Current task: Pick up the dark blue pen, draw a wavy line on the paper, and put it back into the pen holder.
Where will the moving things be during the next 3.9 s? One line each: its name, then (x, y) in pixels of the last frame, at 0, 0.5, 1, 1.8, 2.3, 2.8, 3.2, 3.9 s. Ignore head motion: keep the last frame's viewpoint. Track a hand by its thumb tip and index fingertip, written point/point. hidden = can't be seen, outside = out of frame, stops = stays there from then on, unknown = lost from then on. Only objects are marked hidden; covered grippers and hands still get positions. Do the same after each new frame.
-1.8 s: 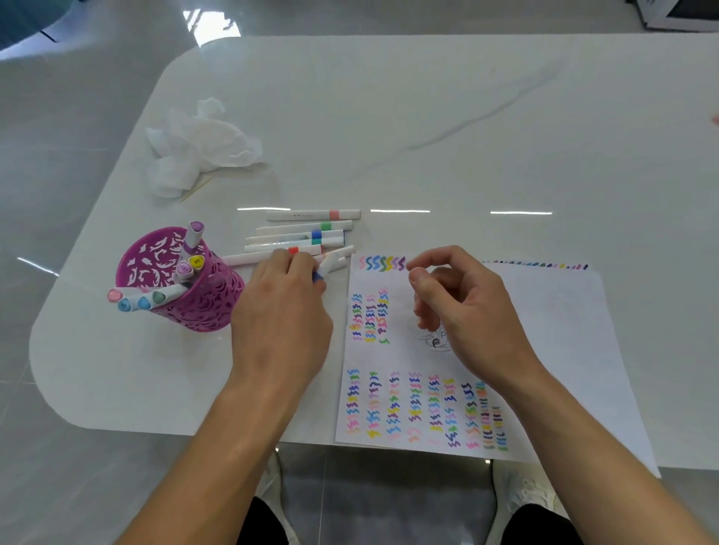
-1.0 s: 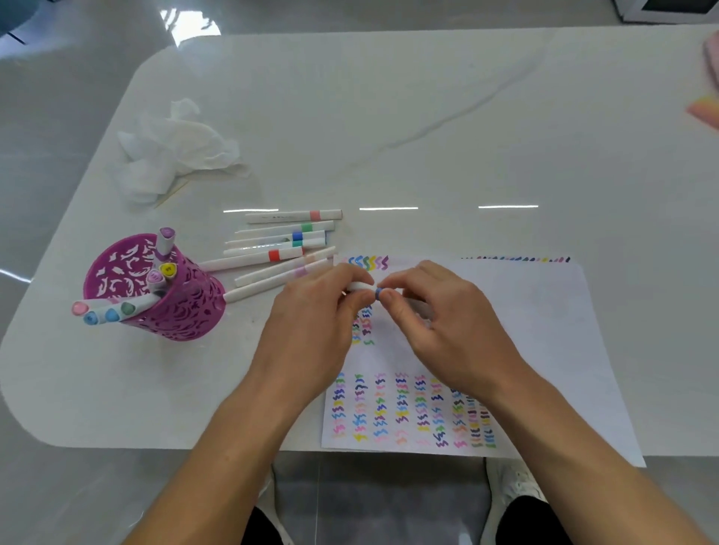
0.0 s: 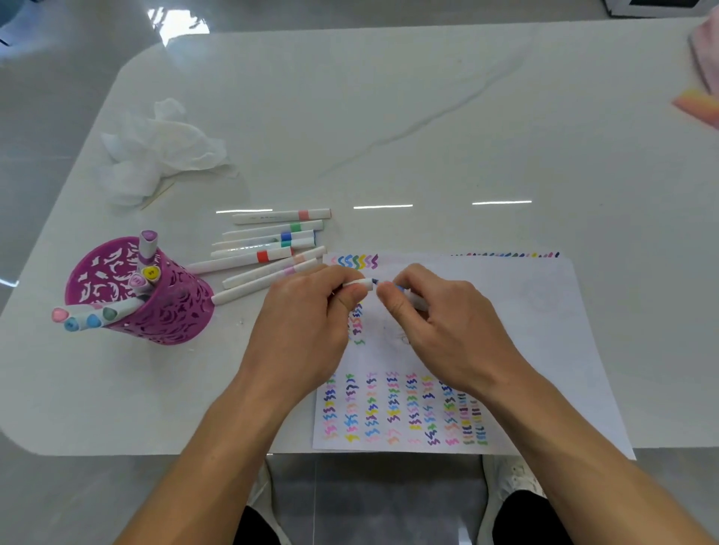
white marker with dark blue band: (413, 299) (422, 256) (436, 265) (421, 289) (424, 292) (443, 274) (434, 260) (441, 254)
left hand: (364, 278)/(368, 278) (368, 313)/(370, 293) (376, 326)/(380, 306) (375, 327)/(379, 309) (373, 327)/(376, 309) (370, 327)/(373, 311) (374, 323)/(375, 302) (352, 276)/(366, 270)
right hand: (385, 281)/(394, 301) (425, 253)/(411, 246) (410, 254)/(397, 268) (395, 276)/(410, 283) (396, 280)/(413, 287) (414, 266)/(422, 270) (399, 257)/(398, 245) (413, 256)/(412, 261)

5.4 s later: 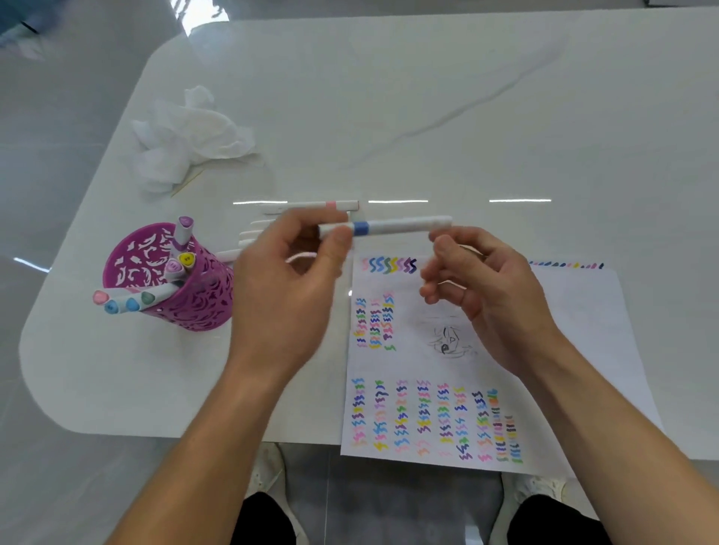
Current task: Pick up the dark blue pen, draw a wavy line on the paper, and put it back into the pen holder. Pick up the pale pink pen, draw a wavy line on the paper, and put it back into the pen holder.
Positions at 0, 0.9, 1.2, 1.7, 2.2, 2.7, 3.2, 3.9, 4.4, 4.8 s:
white marker with dark blue band: (386, 227) (217, 210) (206, 222) (187, 241) (171, 257) stops
white marker with pale pink band: (289, 273) (289, 273) (289, 273) (289, 273) (289, 273) (294, 272) (309, 282) (390, 281) (424, 296) (420, 304)
left hand: (347, 228)/(350, 219) (192, 218)/(184, 174) (181, 226)/(171, 174) (196, 248)/(189, 212) (279, 257)/(282, 233) (286, 275)/(291, 252) (306, 278)/(305, 266) (390, 264)/(389, 207) (399, 284)/(388, 280) (392, 296)/(403, 298)
right hand: (437, 241)/(430, 240) (437, 246)/(427, 233) (449, 247)/(441, 226) (460, 242)/(449, 227) (451, 243)/(440, 229) (436, 271)/(421, 266) (441, 279)/(425, 276) (405, 269)/(394, 270) (398, 289)/(403, 289) (394, 301)/(405, 314)

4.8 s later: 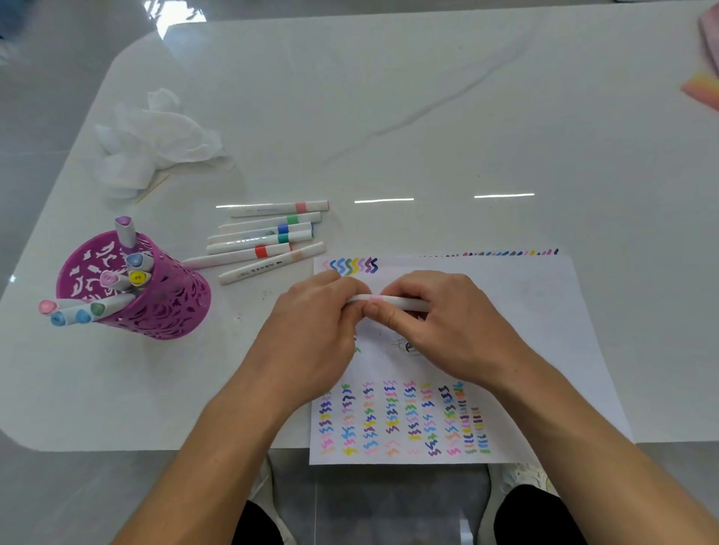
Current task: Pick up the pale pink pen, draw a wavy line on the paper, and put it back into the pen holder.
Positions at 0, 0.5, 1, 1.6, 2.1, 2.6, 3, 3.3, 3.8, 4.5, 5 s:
white marker with pale pink band: (393, 302) (403, 296) (409, 266) (421, 277) (426, 286) (424, 287) (419, 288) (423, 287) (436, 278) (460, 237) (443, 242)
left hand: (364, 295)/(377, 296) (363, 283)/(371, 281) (359, 313)/(368, 299) (359, 322)/(364, 307) (359, 320)/(367, 302) (359, 320)/(366, 303) (360, 320)/(366, 300) (360, 320)/(366, 297) (360, 317)/(364, 295) (346, 268)/(357, 247) (363, 260)/(374, 251)
right hand: (365, 300)/(379, 312) (375, 285)/(413, 319) (424, 253)/(395, 241) (393, 262)/(395, 253) (393, 272)/(401, 279) (393, 272)/(412, 280) (388, 271)/(408, 283) (390, 276)/(412, 286) (398, 266)/(420, 271) (448, 226)/(433, 239) (426, 232)/(416, 247)

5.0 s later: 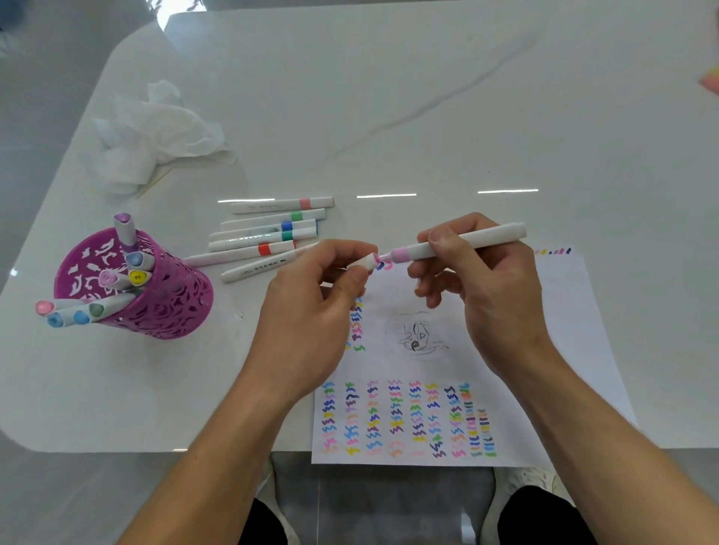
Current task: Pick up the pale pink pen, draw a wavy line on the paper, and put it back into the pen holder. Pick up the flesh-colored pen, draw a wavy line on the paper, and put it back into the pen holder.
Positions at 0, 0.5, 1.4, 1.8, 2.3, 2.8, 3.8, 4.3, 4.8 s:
white marker with pale pink band: (456, 243) (435, 247) (431, 257) (433, 257) (328, 240) (137, 182) (131, 231) (129, 248) (129, 248)
left hand: (370, 259)/(382, 250) (363, 262)/(378, 248) (368, 269)/(386, 258) (375, 268)/(387, 261) (313, 213)/(313, 203) (104, 174)/(85, 127) (105, 240)/(112, 203) (252, 256)/(261, 227) (273, 278)/(283, 244)
right hand: (436, 231)/(425, 246) (421, 234)/(409, 250) (409, 244)/(391, 263) (409, 251)/(391, 262) (414, 239)/(413, 246) (403, 251)/(400, 257) (401, 254)/(390, 261) (409, 250)/(400, 258) (421, 254)/(412, 261)

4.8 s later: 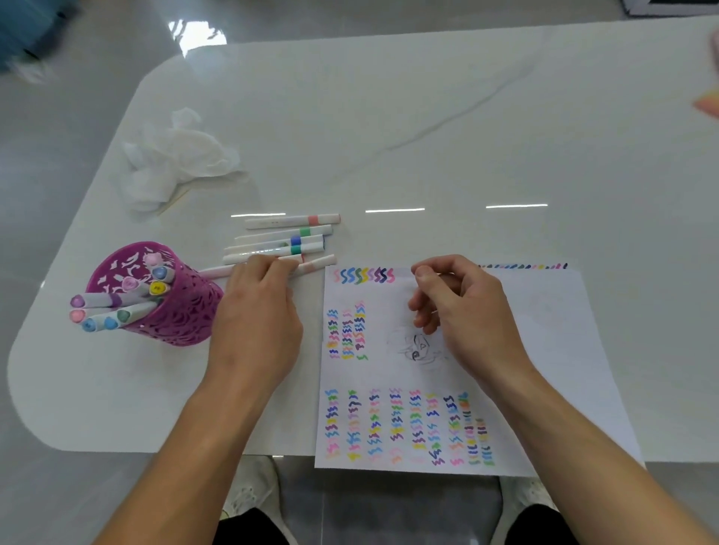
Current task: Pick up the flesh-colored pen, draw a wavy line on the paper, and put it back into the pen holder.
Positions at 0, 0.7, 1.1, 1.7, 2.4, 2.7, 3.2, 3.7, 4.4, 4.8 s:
white marker with flesh-colored band: (294, 270) (300, 267) (379, 313) (405, 313) (412, 317) (436, 304) (440, 305) (464, 290) (441, 297) (435, 299)
left hand: (283, 289)/(293, 257) (295, 273)/(294, 263) (375, 294)/(379, 230) (379, 300)/(380, 300) (372, 299)/(388, 307) (360, 282)/(369, 285) (374, 292)/(378, 287) (377, 309)/(385, 299) (375, 316)/(383, 307) (373, 316)/(381, 304)
right hand: (422, 268)/(414, 274) (419, 270)/(411, 276) (388, 281)/(374, 277) (381, 312)/(383, 316) (386, 305)/(392, 323) (406, 292)/(408, 293) (428, 276)/(415, 278) (425, 269)/(415, 281) (406, 278)/(422, 288) (401, 284)/(416, 294)

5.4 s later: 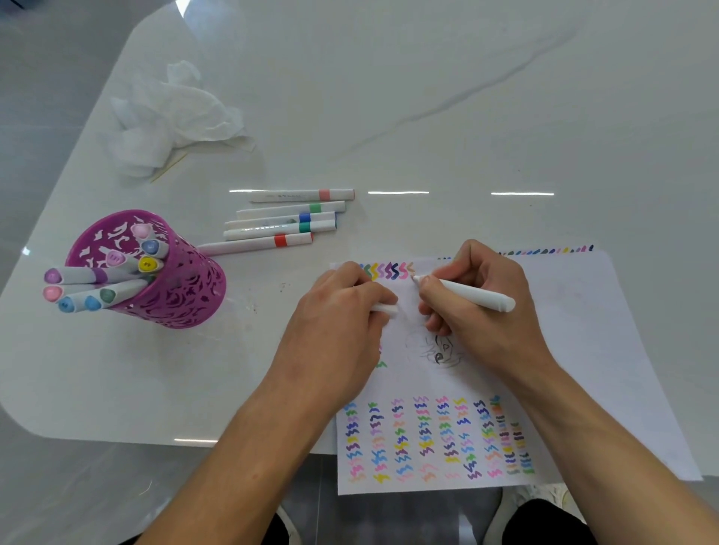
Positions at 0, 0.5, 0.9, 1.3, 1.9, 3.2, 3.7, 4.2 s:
white marker with flesh-colored band: (466, 292) (511, 267) (508, 236) (513, 245) (463, 251) (331, 219) (56, 152) (63, 177)
white paper with colorful squiggles: (498, 360) (478, 365) (484, 365) stops
left hand: (389, 301)/(398, 287) (373, 303)/(383, 292) (383, 263)/(397, 254) (385, 264)/(408, 255) (386, 264)/(413, 270) (339, 217)/(335, 193) (50, 141)/outside (61, 167)/(33, 99)
right hand: (425, 280)/(444, 287) (450, 256)/(483, 260) (473, 231)/(457, 234) (482, 241)/(478, 246) (444, 251)/(439, 252) (437, 272)/(443, 256) (422, 279)/(426, 261) (416, 282)/(418, 273)

